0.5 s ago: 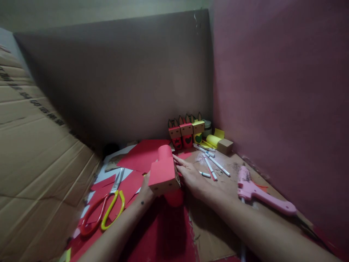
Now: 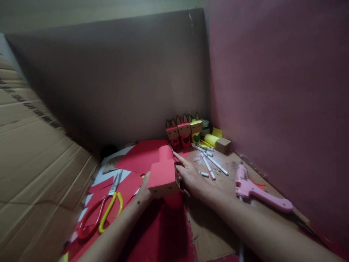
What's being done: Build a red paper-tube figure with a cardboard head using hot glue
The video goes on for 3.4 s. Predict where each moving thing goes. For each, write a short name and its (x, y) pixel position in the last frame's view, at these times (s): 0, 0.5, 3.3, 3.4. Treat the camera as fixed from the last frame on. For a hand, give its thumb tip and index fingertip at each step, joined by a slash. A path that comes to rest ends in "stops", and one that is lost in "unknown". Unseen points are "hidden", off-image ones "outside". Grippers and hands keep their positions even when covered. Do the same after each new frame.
red paper-tube figure with cardboard head: (166, 177) (166, 177) (166, 177) (167, 184)
right hand: (174, 167)/(170, 151) (169, 172)/(165, 157) (191, 201)/(178, 190) (186, 214)/(171, 194)

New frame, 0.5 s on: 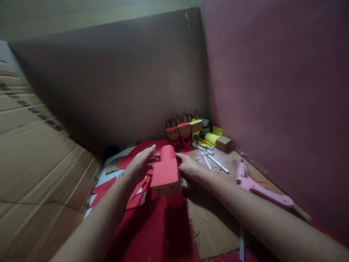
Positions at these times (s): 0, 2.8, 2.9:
left hand: (158, 146)/(160, 149) (163, 207)/(165, 194) (167, 217)/(171, 197)
right hand: (170, 172)/(165, 157) (191, 199)/(179, 189) (187, 212)/(172, 193)

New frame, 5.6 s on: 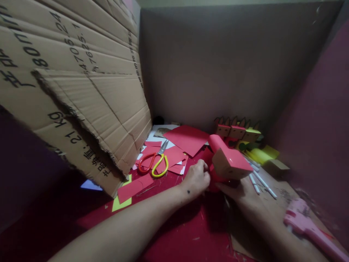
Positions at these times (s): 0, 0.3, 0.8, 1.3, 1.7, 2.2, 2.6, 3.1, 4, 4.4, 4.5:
red paper-tube figure with cardboard head: (225, 162) (224, 163) (222, 166) (220, 164) (219, 164) (220, 165) (219, 165) stops
right hand: (216, 182)/(219, 175) (217, 183)/(220, 169) (231, 195)/(223, 171) (228, 176)/(231, 155) (233, 171)/(237, 156) (235, 171)/(235, 155) (234, 170)/(233, 154) (236, 170)/(233, 152) (238, 170)/(239, 151) (236, 171)/(237, 152) (235, 171)/(237, 152)

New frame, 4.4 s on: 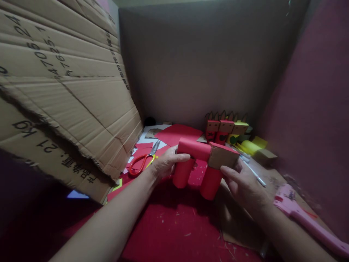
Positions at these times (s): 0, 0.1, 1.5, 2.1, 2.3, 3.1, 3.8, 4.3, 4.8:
left hand: (190, 158)/(194, 150) (191, 157)/(192, 149) (196, 160)/(193, 147) (195, 159)/(192, 143) (196, 159)/(192, 141) (193, 152)/(191, 143) (188, 147)/(190, 140) (196, 161)/(197, 151) (197, 162)/(197, 157)
right hand: (222, 165)/(223, 146) (221, 165)/(223, 146) (213, 167)/(220, 154) (213, 167)/(220, 154) (214, 167)/(219, 155) (213, 167)/(219, 154) (220, 163)/(226, 150) (215, 168)/(230, 152) (214, 170)/(228, 153)

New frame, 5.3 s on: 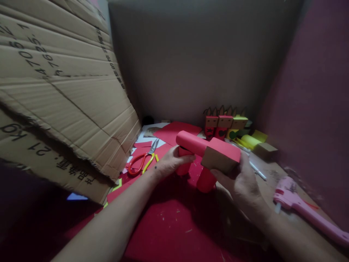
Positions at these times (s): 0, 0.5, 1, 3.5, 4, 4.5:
red paper-tube figure with cardboard head: (207, 156) (208, 156) (212, 153) (197, 160) stops
left hand: (196, 158)/(195, 155) (196, 158)/(195, 154) (193, 154)/(183, 140) (184, 156)/(185, 152) (182, 157)/(183, 154) (179, 155)/(180, 155)
right hand: (212, 168)/(224, 149) (212, 169)/(225, 149) (211, 165)/(230, 149) (200, 186)/(199, 159) (200, 187)/(197, 159) (201, 190)/(197, 163)

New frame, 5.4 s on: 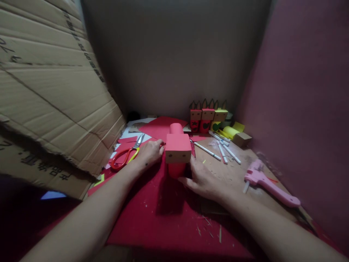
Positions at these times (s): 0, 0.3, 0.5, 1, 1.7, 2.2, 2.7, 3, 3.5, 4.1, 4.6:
red paper-tube figure with cardboard head: (178, 150) (178, 150) (178, 150) (178, 150) (178, 150) (178, 150) (178, 150) (178, 150) (178, 150) (181, 147) (188, 144)
left hand: (165, 149)/(163, 145) (165, 150)/(163, 146) (165, 149)/(162, 147) (163, 149)/(160, 145) (161, 145)/(159, 139) (161, 147)/(159, 142) (160, 148)/(162, 146) (160, 144)/(164, 142) (161, 152)/(161, 151) (170, 176)/(180, 166) (176, 170)/(183, 161)
right hand: (182, 178)/(177, 153) (180, 177)/(177, 153) (181, 178)/(178, 154) (194, 165)/(187, 150) outside/(204, 247) outside/(177, 247) (227, 197)/(213, 177) (210, 178)/(203, 171) (179, 177)/(176, 162) (176, 171)/(176, 162) (182, 167)/(181, 156)

